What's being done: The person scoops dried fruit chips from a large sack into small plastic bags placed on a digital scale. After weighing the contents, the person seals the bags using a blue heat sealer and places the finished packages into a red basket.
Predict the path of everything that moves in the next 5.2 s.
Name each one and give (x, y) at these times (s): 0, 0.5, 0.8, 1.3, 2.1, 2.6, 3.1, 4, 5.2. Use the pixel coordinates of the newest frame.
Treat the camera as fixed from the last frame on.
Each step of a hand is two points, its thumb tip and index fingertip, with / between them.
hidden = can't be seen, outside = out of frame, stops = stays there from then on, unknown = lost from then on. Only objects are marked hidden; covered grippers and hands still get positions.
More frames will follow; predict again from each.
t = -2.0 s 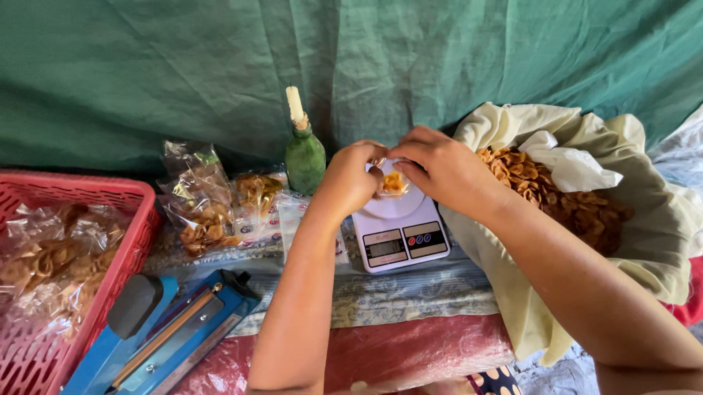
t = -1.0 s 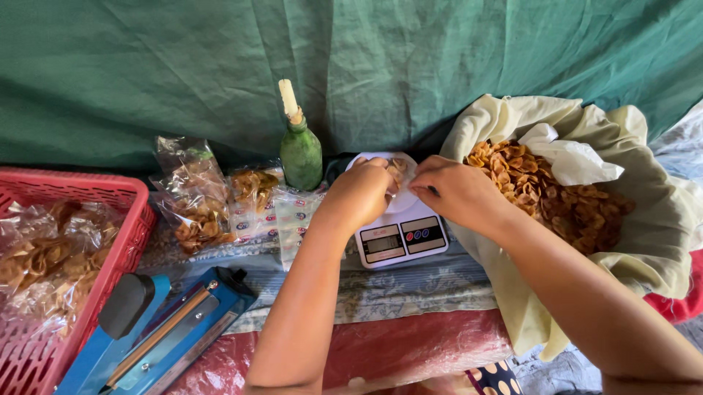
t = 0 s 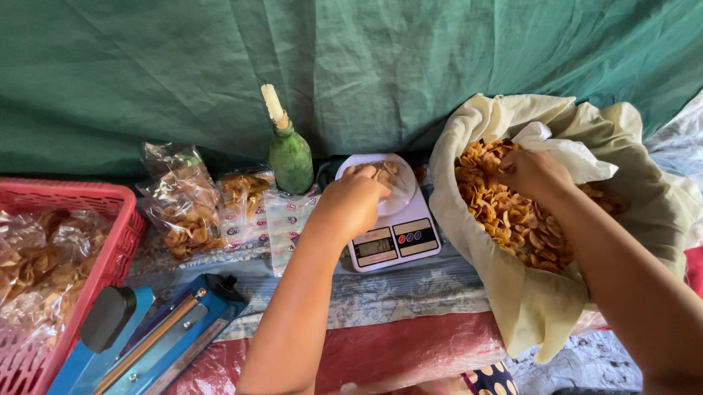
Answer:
pinch of dried fruit chips: hidden hidden (492, 154) (463, 159) (442, 154) (379, 181) hidden hidden hidden
left hand: (371, 202)/(387, 196) (373, 169)/(382, 161) (372, 170)/(384, 160) (372, 178)/(383, 158) (375, 176)/(380, 152) (373, 177)/(380, 155) (365, 183)/(381, 177) (364, 213)/(380, 208) (358, 203)/(376, 191)
right hand: (498, 180)/(505, 169) (497, 170)/(498, 161) (494, 156)/(490, 148) (442, 158)/(433, 144) (452, 163)/(449, 152) (398, 180)/(384, 170) (408, 194)/(392, 179) (446, 216)/(426, 206) (529, 177)/(521, 170)

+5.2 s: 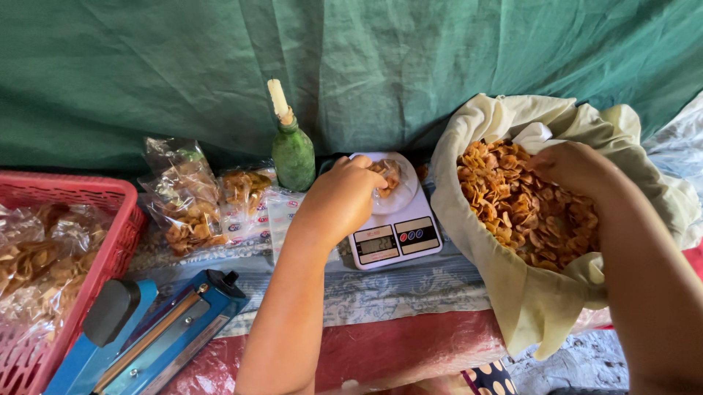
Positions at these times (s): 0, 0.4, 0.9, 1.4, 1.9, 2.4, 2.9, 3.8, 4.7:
dried fruit chip: hidden hidden hidden hidden hidden (491, 167) (461, 179) (393, 205) hidden
right hand: (536, 176)/(528, 169) (524, 169)/(520, 162) (440, 224)/(429, 215) (523, 170)/(517, 166) (528, 166)/(518, 159) (500, 173)/(494, 164) (427, 192)/(423, 180) (403, 215)/(400, 209) (505, 181)/(493, 166)

